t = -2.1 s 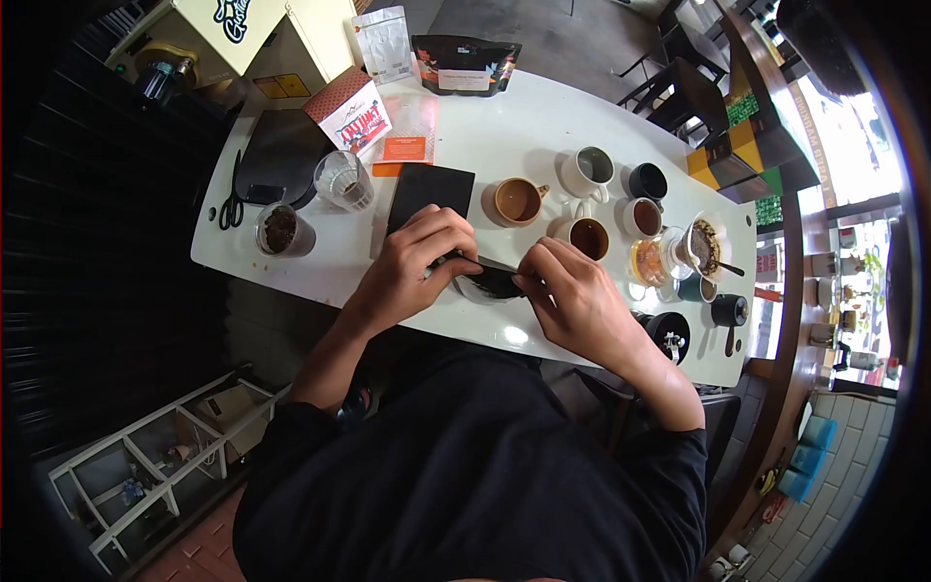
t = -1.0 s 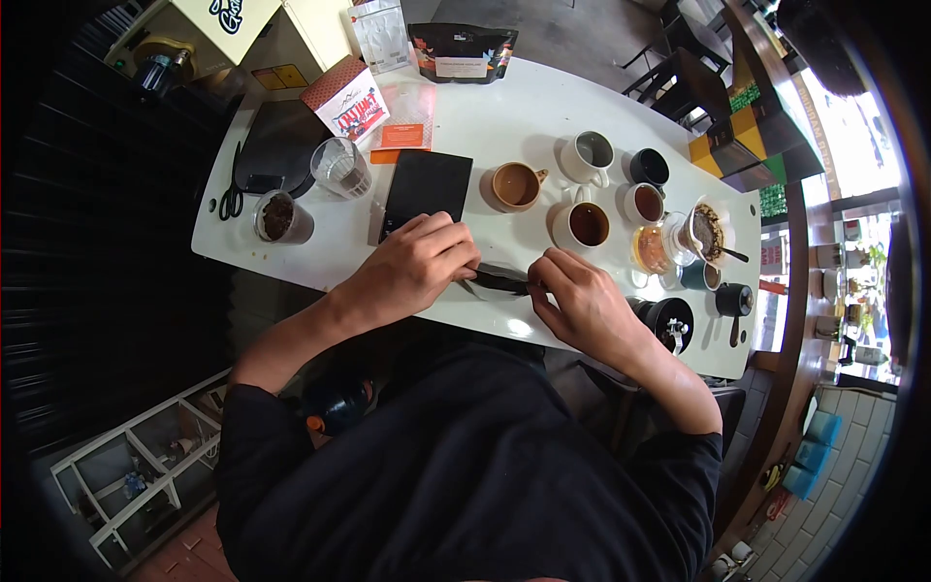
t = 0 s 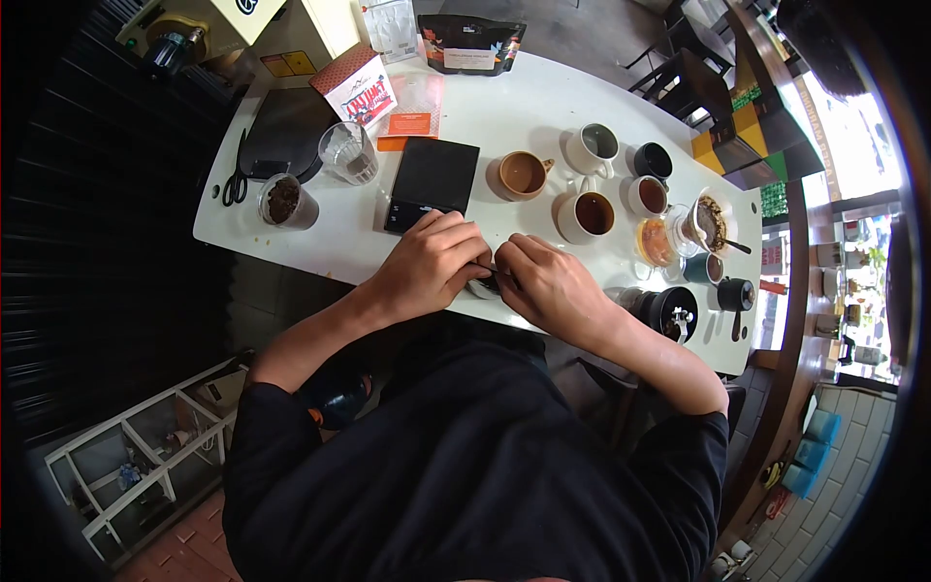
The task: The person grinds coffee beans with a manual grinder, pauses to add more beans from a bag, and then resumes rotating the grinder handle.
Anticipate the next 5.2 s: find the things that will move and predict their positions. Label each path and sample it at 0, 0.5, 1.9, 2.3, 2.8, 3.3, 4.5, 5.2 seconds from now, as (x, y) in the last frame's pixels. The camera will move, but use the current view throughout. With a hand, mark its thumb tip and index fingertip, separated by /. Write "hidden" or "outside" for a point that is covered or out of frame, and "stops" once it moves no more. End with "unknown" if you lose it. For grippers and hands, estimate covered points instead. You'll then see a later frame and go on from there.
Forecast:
black coffee bean pouch: (487, 281) (485, 279) (489, 279) (506, 198) (511, 79) (507, 84) stops
left hand: (483, 272)/(479, 262) (473, 267)/(469, 258) (468, 265)/(466, 252) (383, 223)/(391, 212) (390, 282)/(383, 307) (375, 366)/(369, 365) (414, 357)/(408, 356) (648, 355)/(651, 294)
right hand: (504, 281)/(510, 267) (502, 282)/(509, 267) (507, 279)/(512, 267) (549, 175)/(560, 163) (511, 35)/(513, 31) (509, 44)/(512, 38) (634, 96)/(636, 90) (654, 402)/(668, 396)

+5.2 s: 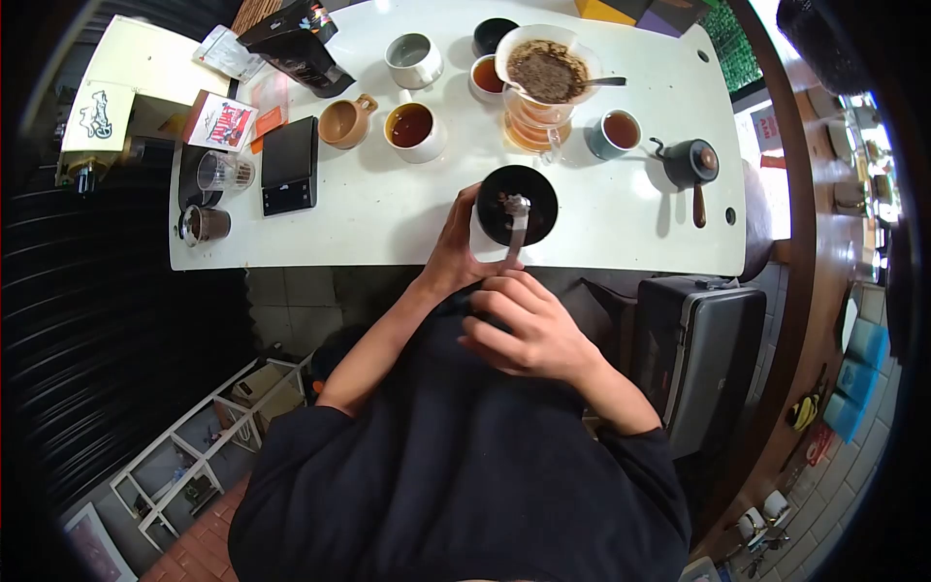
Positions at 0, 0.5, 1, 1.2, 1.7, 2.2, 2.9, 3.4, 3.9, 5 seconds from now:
manual coffee grinder with crank: (516, 207) (516, 207) (519, 212) (522, 202) (492, 327) (445, 352) (454, 400) (463, 446) (441, 392) (412, 306)
left hand: (519, 267)/(487, 188) (515, 220)/(500, 190) (529, 246)/(520, 213) (521, 271)/(517, 232) (477, 408)/(503, 314) (446, 419)/(462, 330) (471, 461)/(462, 368) (480, 490)/(465, 400) (450, 458)/(451, 352) (413, 365)/(427, 276)
right hand: (475, 332)/(479, 323) (425, 326)/(403, 316) (393, 268)/(389, 261) (395, 258)/(389, 253) (376, 234)/(369, 235) (498, 239)/(444, 220) (557, 391)/(558, 410) (564, 398)/(567, 421) (543, 408)/(547, 425) (471, 214)/(398, 215)

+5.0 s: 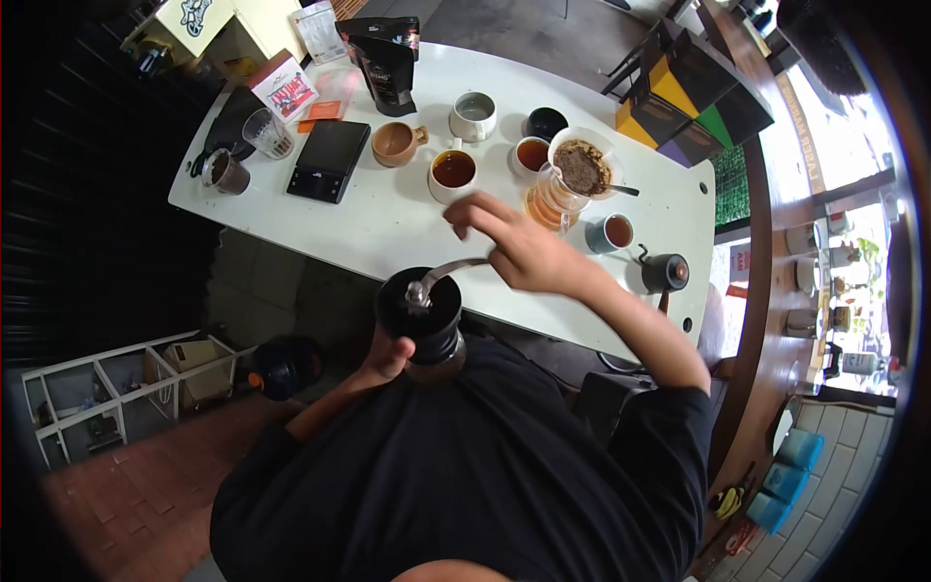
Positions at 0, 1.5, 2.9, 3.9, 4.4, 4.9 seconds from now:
manual coffee grinder with crank: (422, 313) (475, 304) (500, 388) (435, 321) (427, 347) (425, 323)
left hand: (410, 362)/(436, 296) (482, 349)/(473, 292) (478, 415)/(491, 332) (450, 354)/(447, 308) (416, 394)/(430, 316) (430, 363)/(438, 307)
right hand: (505, 253)/(456, 230) (456, 445)/(438, 434) (355, 398)/(340, 382) (410, 457)/(396, 446) (414, 249)/(382, 250) (442, 427)/(423, 424)

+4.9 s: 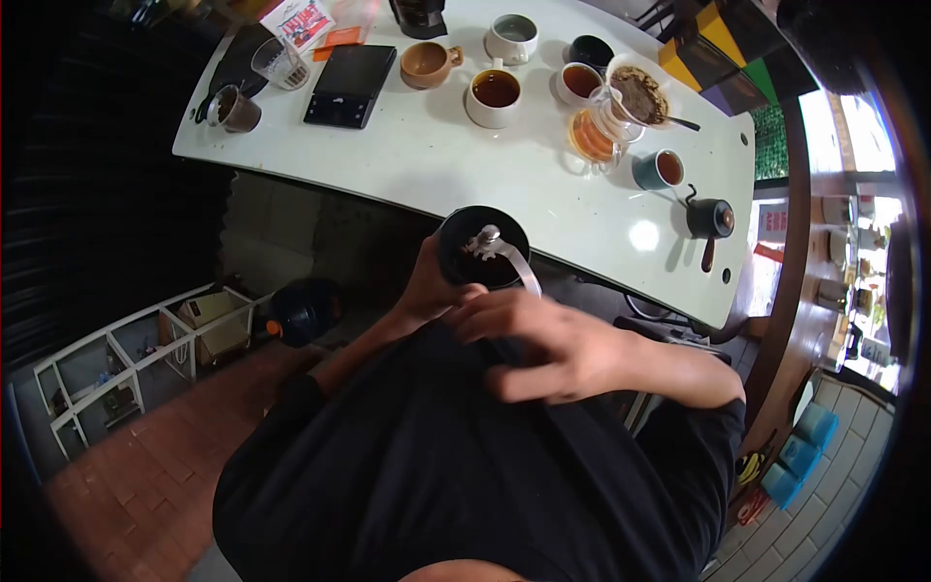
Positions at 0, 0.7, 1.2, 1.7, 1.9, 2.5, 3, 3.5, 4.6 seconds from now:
manual coffee grinder with crank: (483, 249) (460, 256) (516, 296) (460, 262) (484, 260) (403, 232) (382, 267) (294, 186) (357, 206)
left hand: (487, 297)/(489, 234) (450, 296)/(477, 244) (495, 309)/(498, 246) (471, 311)/(450, 225) (498, 302)/(478, 225) (440, 275)/(407, 200) (401, 327)/(394, 221) (344, 242)/(311, 149) (383, 260)/(386, 188)
right hand: (507, 375)/(488, 373) (475, 160)/(439, 157) (381, 281)/(347, 285) (471, 410)/(464, 409) (394, 410)/(369, 400) (504, 214)/(458, 193) (329, 150)/(286, 144) (333, 283)/(304, 266) (270, 331)/(260, 316)

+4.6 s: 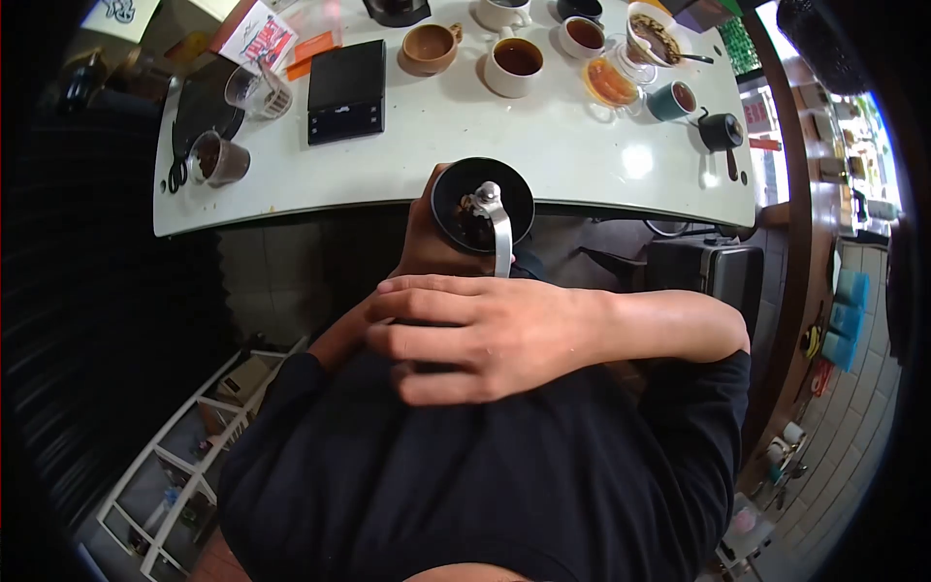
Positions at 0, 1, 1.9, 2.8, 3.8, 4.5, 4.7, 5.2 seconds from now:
manual coffee grinder with crank: (482, 205) (483, 152) (381, 133) (429, 171) (465, 176) (515, 140) (512, 197) (548, 167)
left hand: (508, 257)/(476, 180) (512, 205)/(466, 113) (444, 184)/(395, 92) (471, 229)/(423, 134) (493, 240)/(470, 158) (505, 169)/(497, 117) (513, 244)/(514, 152) (513, 230)/(502, 167)
right hand: (445, 384)/(433, 374) (490, 297)/(500, 294) (527, 221)/(547, 215) (552, 151)/(564, 141) (529, 104)/(525, 83) (450, 213)/(430, 187) (493, 82)/(488, 60) (423, 183)/(397, 155)

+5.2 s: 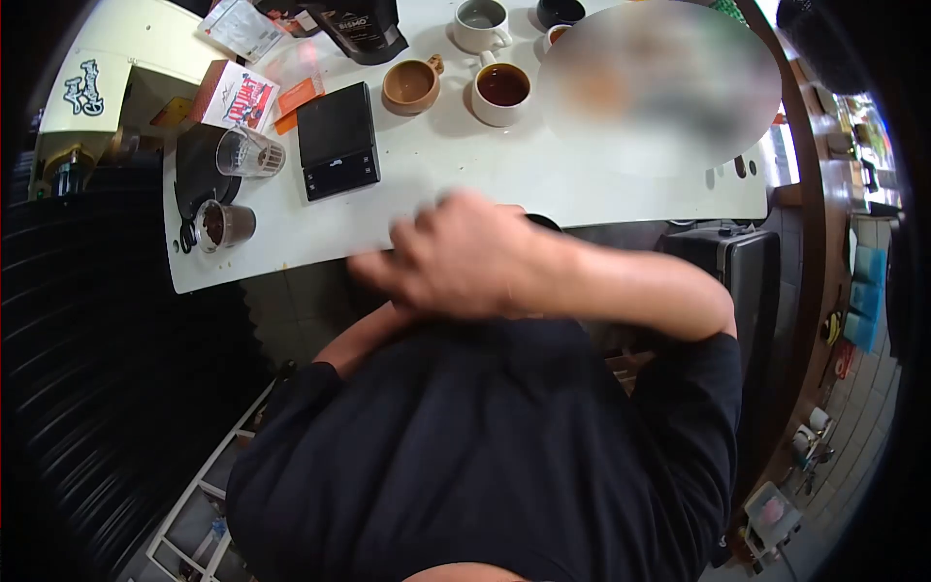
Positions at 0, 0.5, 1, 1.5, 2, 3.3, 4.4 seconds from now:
manual coffee grinder with crank: (541, 223) (474, 225) (438, 245) (466, 291) (429, 277) (384, 170) (417, 213)
left hand: (514, 281)/(497, 219) (475, 244)/(449, 196) (474, 285)/(443, 217) (490, 351)/(465, 252) (465, 319)/(433, 244) (458, 211)/(354, 118) (458, 274)/(410, 163)
right hand: (415, 268)/(386, 244) (485, 325)/(466, 300) (535, 267)/(533, 247) (450, 172)/(452, 161) (532, 232)/(538, 225) (529, 241)/(545, 225) (522, 201)/(527, 188)

